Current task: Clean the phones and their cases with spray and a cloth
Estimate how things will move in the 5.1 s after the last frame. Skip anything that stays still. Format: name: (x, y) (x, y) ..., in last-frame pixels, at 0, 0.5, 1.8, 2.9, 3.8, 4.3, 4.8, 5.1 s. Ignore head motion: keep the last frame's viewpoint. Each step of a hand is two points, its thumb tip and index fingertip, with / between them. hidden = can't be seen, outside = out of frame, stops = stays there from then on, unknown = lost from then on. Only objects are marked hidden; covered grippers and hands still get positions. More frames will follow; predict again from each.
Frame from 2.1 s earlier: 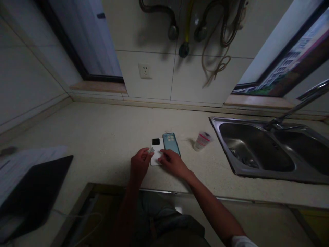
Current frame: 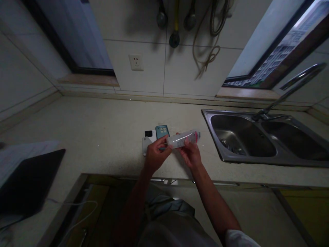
small white cleaning cloth: (147, 145) (147, 145) (147, 145) (163, 144) (166, 147) (163, 149) (164, 156) (168, 159)
clear cleaner bottle with pink label: (184, 139) (180, 142) (187, 136) (191, 132) (180, 139) (190, 138) (185, 140) (186, 140)
left hand: (173, 147)/(169, 137) (170, 147)/(169, 139) (156, 140)/(149, 128) (161, 142)/(161, 137) (161, 141)/(165, 136) (155, 143)/(160, 139) (168, 145)/(175, 147) (171, 146)/(173, 147)
right hand: (185, 140)/(183, 135) (178, 144)/(178, 139) (191, 135)/(191, 132) (185, 137)/(185, 129) (175, 143)/(177, 136) (196, 132)/(195, 133) (192, 135)/(190, 135) (187, 139)/(188, 137)

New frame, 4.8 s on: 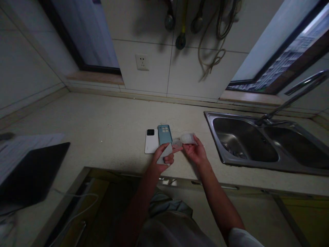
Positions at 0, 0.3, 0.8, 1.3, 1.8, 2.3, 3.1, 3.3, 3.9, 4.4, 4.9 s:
white smartphone: (152, 141) (152, 141) (152, 141) (152, 141) (152, 141) (152, 140) (151, 140) (152, 142) (160, 148) (161, 144) (163, 147)
small white cleaning cloth: (165, 154) (169, 157) (174, 160) (154, 149) (155, 147) (167, 137) (169, 133) (176, 127) (155, 135) (163, 133) (159, 132)
clear cleaner bottle with pink label: (186, 140) (187, 140) (191, 142) (197, 129) stops
left hand: (169, 144)/(176, 147) (172, 145)/(174, 146) (180, 147)/(179, 145) (153, 142)/(153, 140) (157, 139)/(159, 137) (157, 138)/(149, 134) (157, 140)/(150, 136) (155, 139)/(152, 135) (151, 132)/(165, 133) (149, 132)/(165, 133) (152, 134)/(165, 134)
right hand: (193, 136)/(192, 135) (189, 139)/(189, 138) (189, 143)/(189, 141) (191, 132)/(195, 127) (194, 137)/(198, 133) (168, 134)/(170, 136) (170, 128)/(170, 132) (177, 124)/(175, 130) (156, 142)/(151, 131) (169, 135)/(163, 130) (162, 135)/(157, 130)

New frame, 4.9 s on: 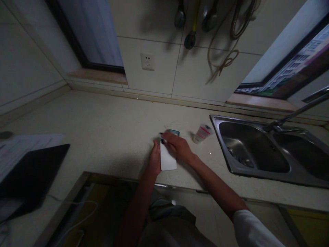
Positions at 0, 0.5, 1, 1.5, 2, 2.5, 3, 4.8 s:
white smartphone: (168, 153) (168, 154) (164, 151) (167, 156) (164, 155) (170, 160) (169, 159) (168, 154)
small white cleaning cloth: (164, 137) (164, 140) (164, 154) (167, 137) (166, 151) (168, 137) (165, 145) (170, 141)
left hand: (156, 139)/(170, 139) (154, 141)/(168, 138) (154, 143)/(169, 141) (160, 145)/(170, 143) (156, 146)/(167, 143) (161, 146)/(171, 144) (154, 145)/(169, 141) (158, 144)/(168, 145)
right hand: (167, 141)/(162, 135) (166, 147)/(161, 140) (166, 170)/(158, 163) (169, 148)/(165, 140) (173, 150)/(168, 149) (171, 145)/(164, 139) (170, 158)/(161, 153) (172, 150)/(171, 136)

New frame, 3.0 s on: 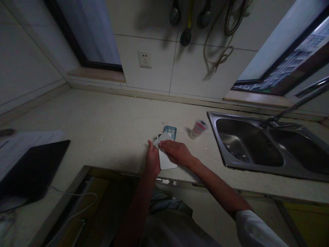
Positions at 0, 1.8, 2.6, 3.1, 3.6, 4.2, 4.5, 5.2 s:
small white cleaning cloth: (161, 140) (166, 135) (168, 145) (165, 133) (161, 140) (167, 132) (172, 136) (161, 139)
left hand: (151, 140)/(166, 137) (155, 139)/(164, 140) (154, 141)/(157, 141) (159, 143)/(161, 142) (160, 144)/(162, 145) stops
right hand: (166, 152)/(158, 147) (168, 145)/(167, 131) (172, 150)/(168, 142) (170, 146)/(161, 138) (168, 149)/(158, 144) (173, 143)/(163, 136) (177, 139)/(169, 133) (165, 145)/(162, 143)

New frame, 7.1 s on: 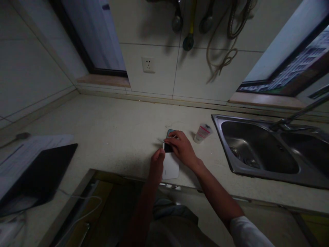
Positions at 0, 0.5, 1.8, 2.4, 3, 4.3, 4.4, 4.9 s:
small white cleaning cloth: (166, 141) (168, 141) (168, 146) (168, 148) (167, 144) (171, 138) (166, 140) (166, 142)
left hand: (165, 149)/(166, 154) (166, 149)/(166, 157) (168, 154)/(168, 163) (168, 154)/(165, 162) (167, 153)/(165, 161) (164, 149)/(163, 158) (164, 149)/(164, 156) (166, 149)/(162, 160)
right hand: (169, 142)/(163, 142) (173, 139)/(168, 139) (173, 144)/(172, 147) (173, 145)/(169, 145) (173, 141)/(171, 140) (177, 137)/(174, 136) (173, 140)/(169, 139) (172, 141)/(167, 140)

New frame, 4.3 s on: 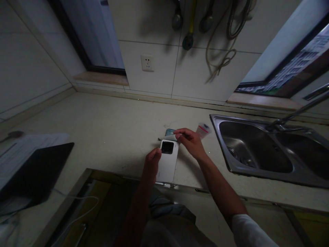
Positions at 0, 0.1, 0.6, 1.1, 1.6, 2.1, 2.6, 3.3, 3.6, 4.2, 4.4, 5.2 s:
white smartphone: (168, 161) (168, 161) (169, 162) (171, 162) (171, 161) (168, 157) (163, 153) (164, 152) (161, 149) (162, 151) (157, 151) (165, 158)
small white cleaning cloth: (170, 138) (165, 139) (165, 141) (166, 143) (167, 142) (165, 138) (168, 143) (161, 145) (159, 159) (173, 148) (165, 154) (156, 151)
left hand: (162, 149)/(162, 157) (163, 148)/(163, 156) (164, 149)/(160, 159) (166, 149)/(163, 159) (166, 149)/(164, 160) (162, 147)/(161, 156) (153, 145)/(156, 148) (155, 146)/(158, 144) (151, 145)/(158, 142) (149, 145)/(157, 140) (145, 144)/(156, 145) (157, 148)/(162, 148)
right hand: (176, 136)/(173, 135) (172, 139)/(168, 139) (171, 140)/(166, 139) (171, 141)/(167, 142) (172, 140)/(169, 139) (173, 138)/(170, 136) (170, 147)/(168, 144) (168, 156)/(162, 150) (170, 170)/(162, 169) (178, 153)/(174, 151) (171, 166)/(165, 163) (160, 161)/(156, 159)

